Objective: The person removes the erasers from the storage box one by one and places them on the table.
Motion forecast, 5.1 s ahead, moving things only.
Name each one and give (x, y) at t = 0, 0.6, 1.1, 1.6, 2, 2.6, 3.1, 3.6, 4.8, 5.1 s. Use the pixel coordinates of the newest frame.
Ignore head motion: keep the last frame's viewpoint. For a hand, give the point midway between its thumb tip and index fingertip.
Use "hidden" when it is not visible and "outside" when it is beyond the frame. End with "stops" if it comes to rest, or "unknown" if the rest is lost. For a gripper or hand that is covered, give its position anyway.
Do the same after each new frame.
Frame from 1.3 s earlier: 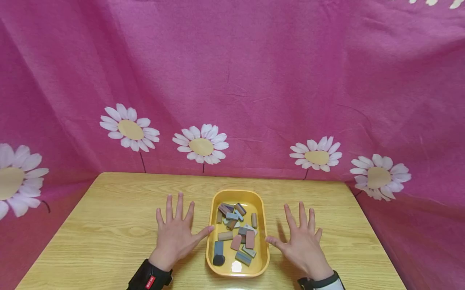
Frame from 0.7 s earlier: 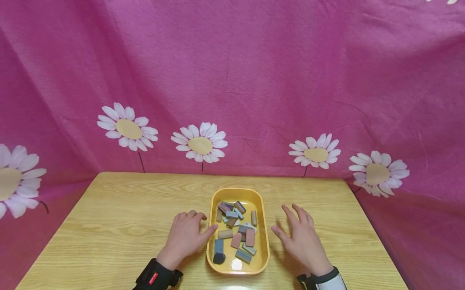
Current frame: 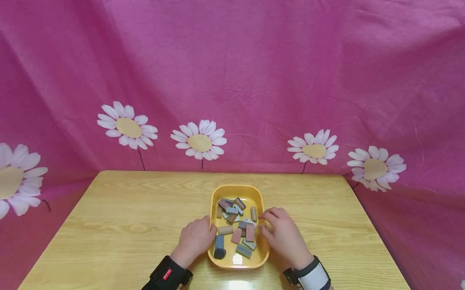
pink rectangular eraser: (250, 233) hidden hidden hidden hidden (281, 231) (284, 233) stops
right hand: (261, 219) (247, 238) (247, 232) (246, 234) (249, 223) (287, 221) (289, 225) (285, 220) (243, 247) (242, 247)

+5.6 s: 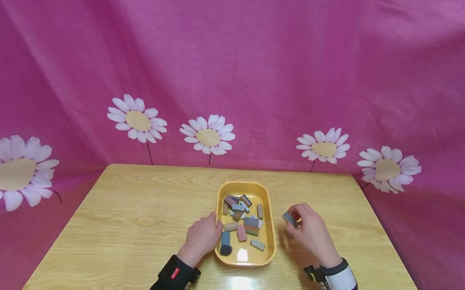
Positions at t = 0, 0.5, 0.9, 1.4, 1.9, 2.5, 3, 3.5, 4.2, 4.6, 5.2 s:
gray-green eraser: (290, 219) (301, 221) stops
small light blue eraser: (238, 208) (238, 208) (238, 208) hidden hidden (270, 189) (289, 197) (309, 204) stops
mauve eraser: (230, 201) (230, 201) (230, 201) (230, 201) (230, 201) (230, 201) (230, 201) (230, 201) (229, 199) (228, 199) (276, 173)
right hand: (287, 216) (297, 218) (262, 205) (229, 213) (234, 206) (273, 190) (301, 193) (268, 186) (233, 200) (234, 199) (277, 177)

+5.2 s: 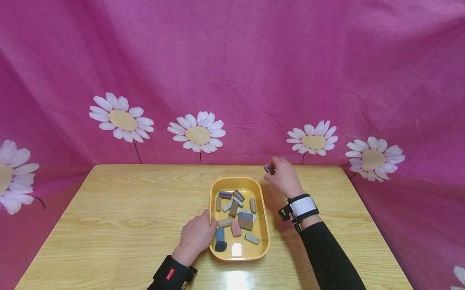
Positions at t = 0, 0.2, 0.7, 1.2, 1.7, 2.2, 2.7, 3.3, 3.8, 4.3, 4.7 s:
mauve eraser: (268, 168) (278, 178) (274, 189) stops
brown eraser: (233, 209) (233, 209) (233, 209) (233, 209) (246, 198) (259, 185) (282, 197) stops
long beige eraser: (225, 222) (225, 222) (225, 222) (225, 222) (225, 222) (225, 222) (225, 222) (225, 222) (226, 217) (226, 210) (227, 205)
right hand: (269, 172) (278, 179) (275, 188) (239, 186) (233, 208) (258, 188) (282, 199) (257, 187) (224, 218) (224, 218) (232, 205)

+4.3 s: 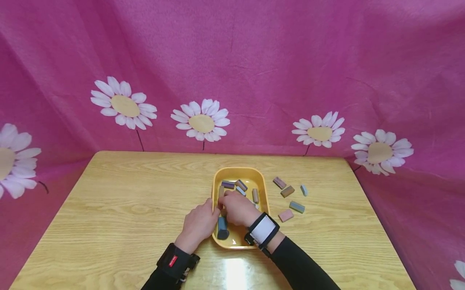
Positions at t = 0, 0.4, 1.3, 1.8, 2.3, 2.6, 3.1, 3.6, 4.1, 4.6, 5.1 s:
long beige eraser: (229, 201) (230, 196) (293, 196) (294, 197) stops
black rounded eraser: (223, 234) (223, 234) (223, 234) (223, 234) (223, 234) (222, 235) (243, 221) (264, 206) (279, 230) stops
right hand: (227, 209) (235, 196) (294, 195) (261, 189) (228, 226) (227, 234) (233, 230) (270, 208) (284, 225) (274, 209) (227, 213)

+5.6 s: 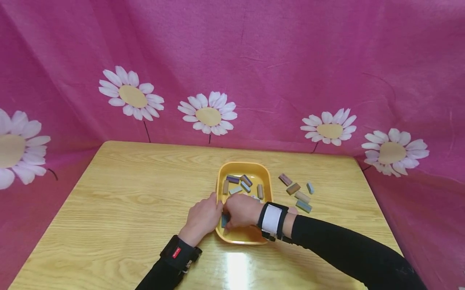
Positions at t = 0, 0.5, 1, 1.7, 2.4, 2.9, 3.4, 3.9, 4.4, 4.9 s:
flat blue eraser: (225, 221) (225, 222) (232, 210) (292, 189) (320, 190) stops
dark purple eraser: (232, 180) (232, 180) (232, 180) (232, 180) (232, 180) (232, 180) (229, 177) (231, 175) (283, 152) (293, 168)
right hand: (230, 222) (232, 218) (240, 211) (296, 189) (320, 191) (268, 169) (232, 179) (235, 175) (283, 155) (294, 168)

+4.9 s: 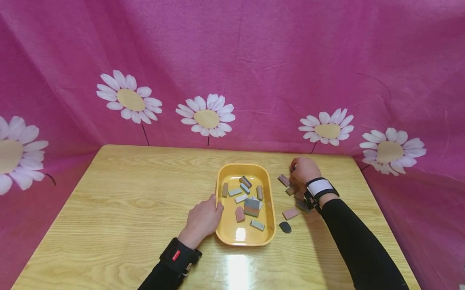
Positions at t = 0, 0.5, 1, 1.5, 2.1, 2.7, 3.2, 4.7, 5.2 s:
small tan eraser: (225, 189) (225, 189) (223, 186) (240, 171) hidden hidden (309, 170) stops
pink eraser with rounded end: (240, 214) (240, 214) (240, 214) (240, 214) (240, 214) (240, 214) (240, 214) (236, 202) (266, 197)
right hand: (293, 168) (257, 160) (229, 188) (243, 170) (297, 162) (297, 166) (250, 198) (243, 217) (268, 201)

